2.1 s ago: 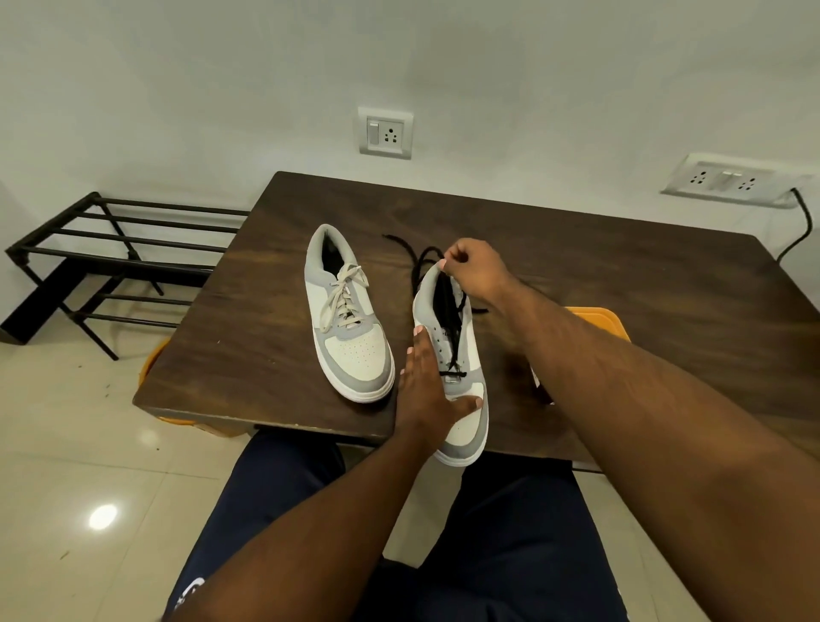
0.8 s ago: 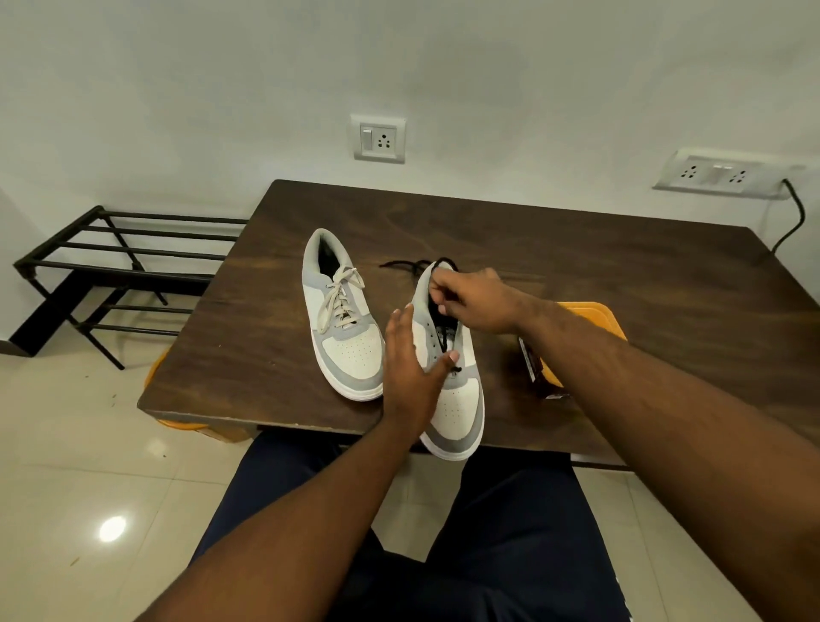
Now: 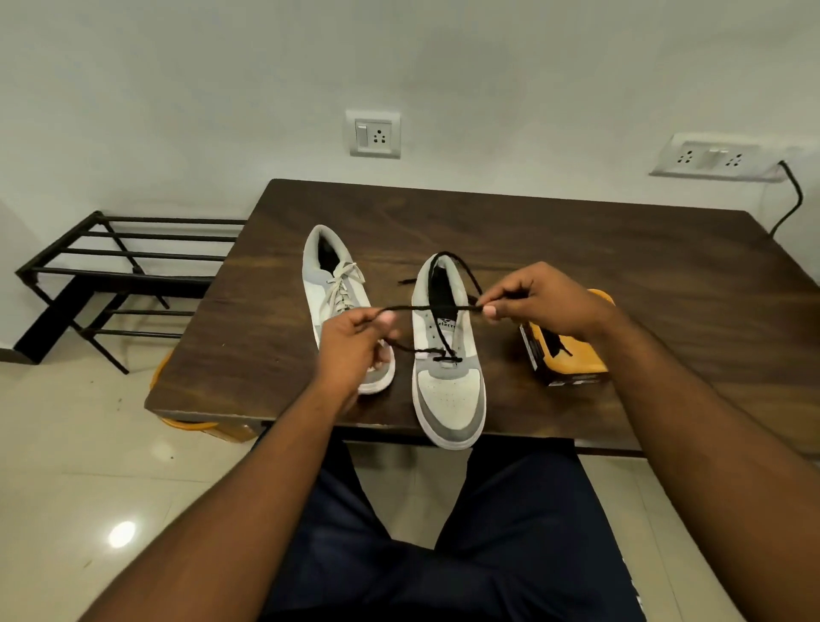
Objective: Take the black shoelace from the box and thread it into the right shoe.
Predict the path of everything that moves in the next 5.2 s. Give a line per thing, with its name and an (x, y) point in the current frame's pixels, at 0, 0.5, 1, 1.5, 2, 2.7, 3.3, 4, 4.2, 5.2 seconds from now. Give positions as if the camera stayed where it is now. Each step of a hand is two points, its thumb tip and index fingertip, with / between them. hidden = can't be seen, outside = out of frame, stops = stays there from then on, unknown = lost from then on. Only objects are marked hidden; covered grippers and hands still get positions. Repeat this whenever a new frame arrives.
black shoelace: (436, 309) (437, 345) (444, 359) (444, 352) (446, 364) (447, 365) (460, 352) (461, 358) (457, 359) (455, 351)
left hand: (388, 319)/(392, 320) (417, 342)/(423, 340) (444, 338)/(441, 315) (403, 349)/(419, 312) (446, 351)/(453, 348) (441, 331)/(450, 336) (451, 342)/(457, 356) (456, 348)/(462, 357) (462, 340)/(460, 361) (465, 372)/(435, 330)
right hand: (486, 312)/(478, 309) (450, 351)/(442, 337) (443, 344)/(438, 335) (474, 340)/(475, 329) (462, 344)/(455, 335) (451, 345)/(458, 354) (471, 349)/(461, 355) (473, 353)/(463, 352) (471, 349)/(464, 353) (461, 340)/(466, 363)

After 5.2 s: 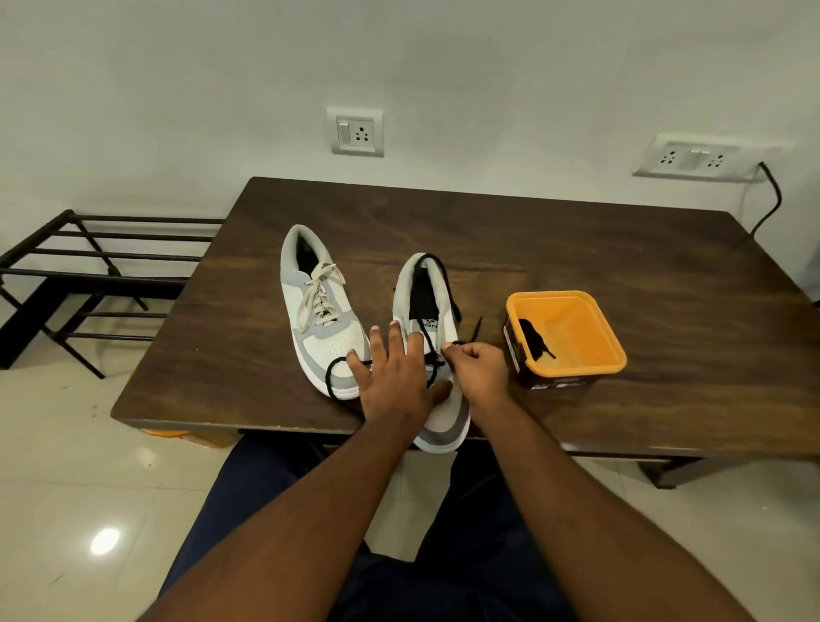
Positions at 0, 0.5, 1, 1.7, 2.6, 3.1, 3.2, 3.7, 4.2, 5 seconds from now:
black shoelace: (437, 354) (452, 294) (442, 327) (463, 308) (449, 332) (460, 333) (460, 333) (446, 332) (449, 338) (432, 297)
white and grey sneaker: (432, 354) (435, 355) (432, 354) (433, 355) (430, 355) (420, 357) stops
left hand: (447, 376)/(416, 333) (450, 379)/(418, 334) (447, 378)/(418, 333) (446, 378)/(418, 335) (444, 380)/(415, 334) (437, 381)/(406, 340) (435, 381)/(406, 340) (434, 382)/(405, 338) (437, 380)/(406, 337) (438, 379)/(388, 318)
right hand: (443, 343)/(448, 367) (509, 190)/(513, 194) (436, 359)/(439, 362) (494, 264)/(492, 267) (438, 348)/(441, 359) (504, 311)/(498, 308) (506, 302)/(501, 302) (429, 357)/(433, 353) (453, 344)/(449, 342) (405, 331)/(400, 338)

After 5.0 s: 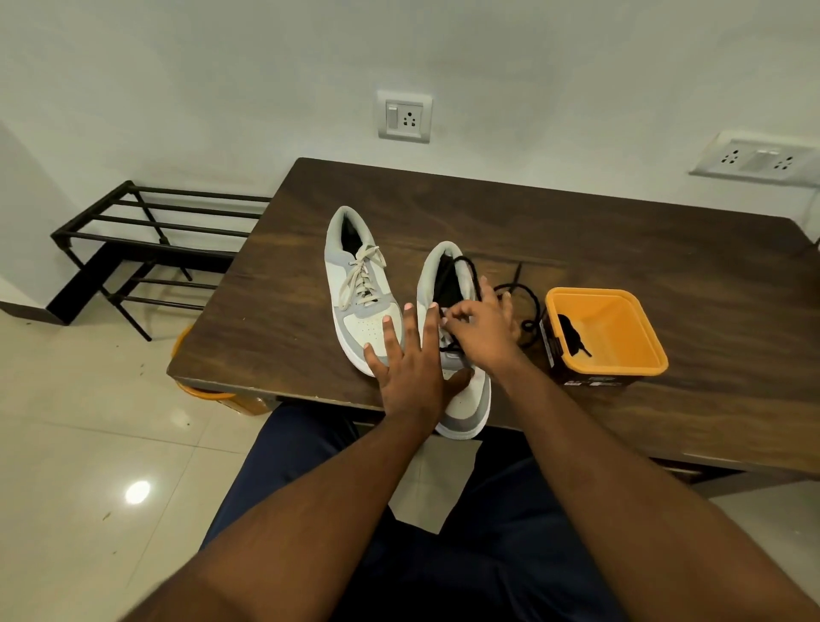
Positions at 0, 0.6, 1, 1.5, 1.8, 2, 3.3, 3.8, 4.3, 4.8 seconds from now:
black shoelace: (474, 285) (464, 342) (488, 337) (480, 339) (495, 347) (485, 341) (444, 363) (446, 362) (442, 348) (446, 352)
left hand: (473, 366)/(429, 302) (444, 339)/(467, 347) (488, 387)/(474, 385) (461, 331)/(466, 352) (487, 392)/(475, 403) (456, 333)/(469, 355) (435, 322)/(430, 343) (432, 341)/(434, 341) (326, 297)/(330, 288) (437, 340)/(423, 341)
right hand: (444, 317)/(439, 323) (465, 362)/(456, 341) (491, 359)/(498, 350) (461, 379)/(456, 389) (493, 309)/(487, 306) (482, 302)/(472, 297) (449, 327)/(442, 332) (444, 331)/(435, 343) (459, 350)/(441, 333) (453, 368)/(451, 354)

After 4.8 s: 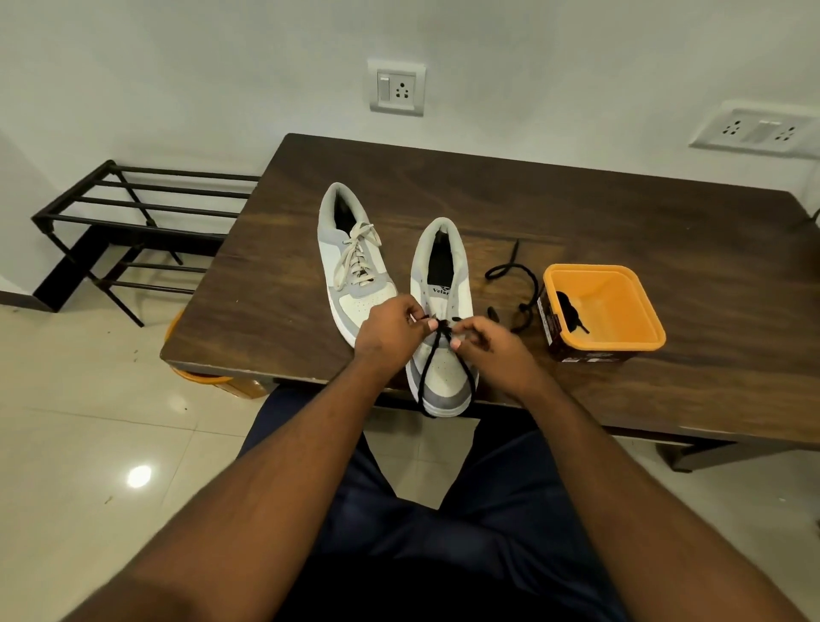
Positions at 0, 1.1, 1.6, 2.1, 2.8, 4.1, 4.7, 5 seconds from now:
black shoelace: (443, 331) (436, 324) (439, 326) (435, 319) (438, 320) (447, 311) (458, 320) (449, 316)
left hand: (434, 318)/(420, 320) (345, 295)/(349, 294) (418, 313)/(422, 317) (403, 307)/(406, 336) (406, 299)/(405, 309) (451, 315)/(446, 338) (449, 316)/(451, 320) (421, 312)/(423, 321)
right hand: (451, 347)/(449, 332) (427, 372)/(456, 314) (425, 367)/(439, 313) (427, 368)/(443, 317) (445, 333)/(455, 310) (454, 316)/(437, 270) (466, 320)/(473, 321) (480, 315)/(473, 311)

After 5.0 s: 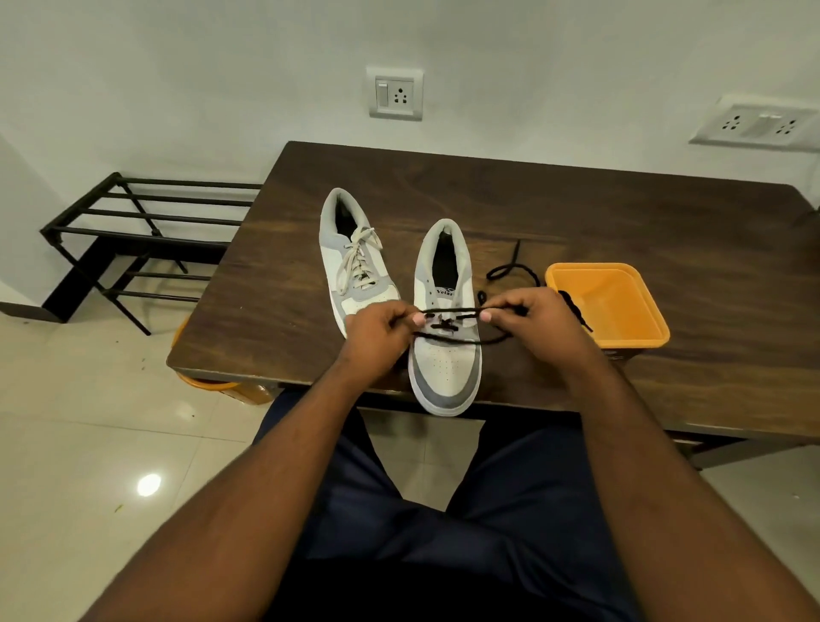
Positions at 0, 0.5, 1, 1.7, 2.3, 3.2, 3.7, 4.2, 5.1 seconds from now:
black shoelace: (451, 317) (454, 311) (446, 310) (447, 319) (452, 324) (461, 314) (459, 319) (464, 313) (486, 284)
left hand: (423, 314)/(425, 323) (456, 300)/(459, 305) (448, 316)/(443, 276) (442, 292)/(445, 292) (443, 303)/(449, 309) (448, 301)/(456, 309) (452, 306)/(456, 293) (452, 314)/(441, 286) (461, 331)/(434, 293)
right hand: (482, 315)/(474, 311) (463, 309)/(462, 299) (457, 308)/(465, 304) (481, 266)/(474, 270) (467, 308)/(464, 304) (468, 311)/(462, 309) (470, 311)/(464, 305) (472, 286)/(467, 288) (519, 209)/(512, 203)

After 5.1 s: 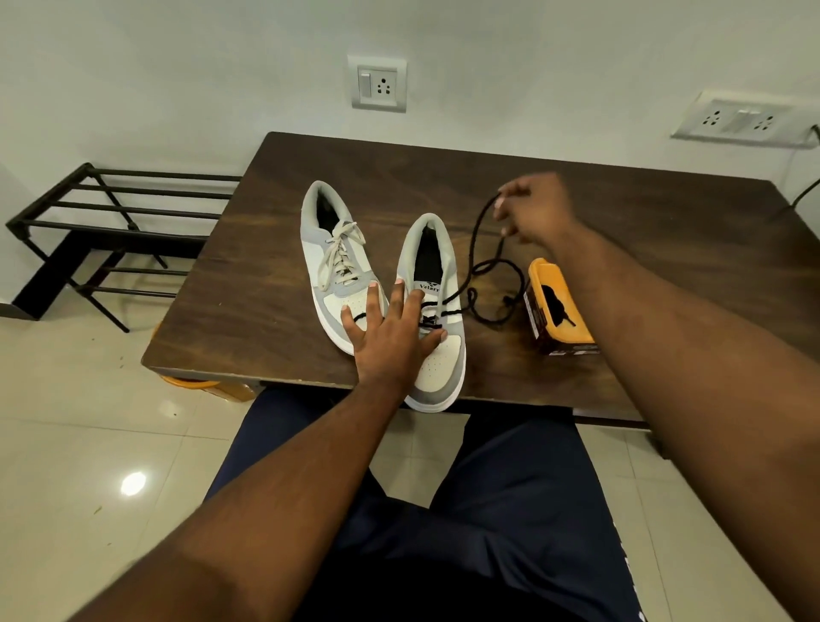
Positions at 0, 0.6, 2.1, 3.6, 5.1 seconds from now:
black shoelace: (470, 280) (453, 305) (459, 304) (434, 329) (434, 321)
left hand: (444, 326)/(418, 288) (445, 326)/(418, 290) (443, 325)/(418, 288) (417, 332)/(438, 345) (386, 331)/(384, 325)
right hand: (503, 203)/(496, 197) (458, 282)/(452, 281) (451, 278)/(454, 282) (442, 313)/(437, 298) (473, 322)/(470, 317)

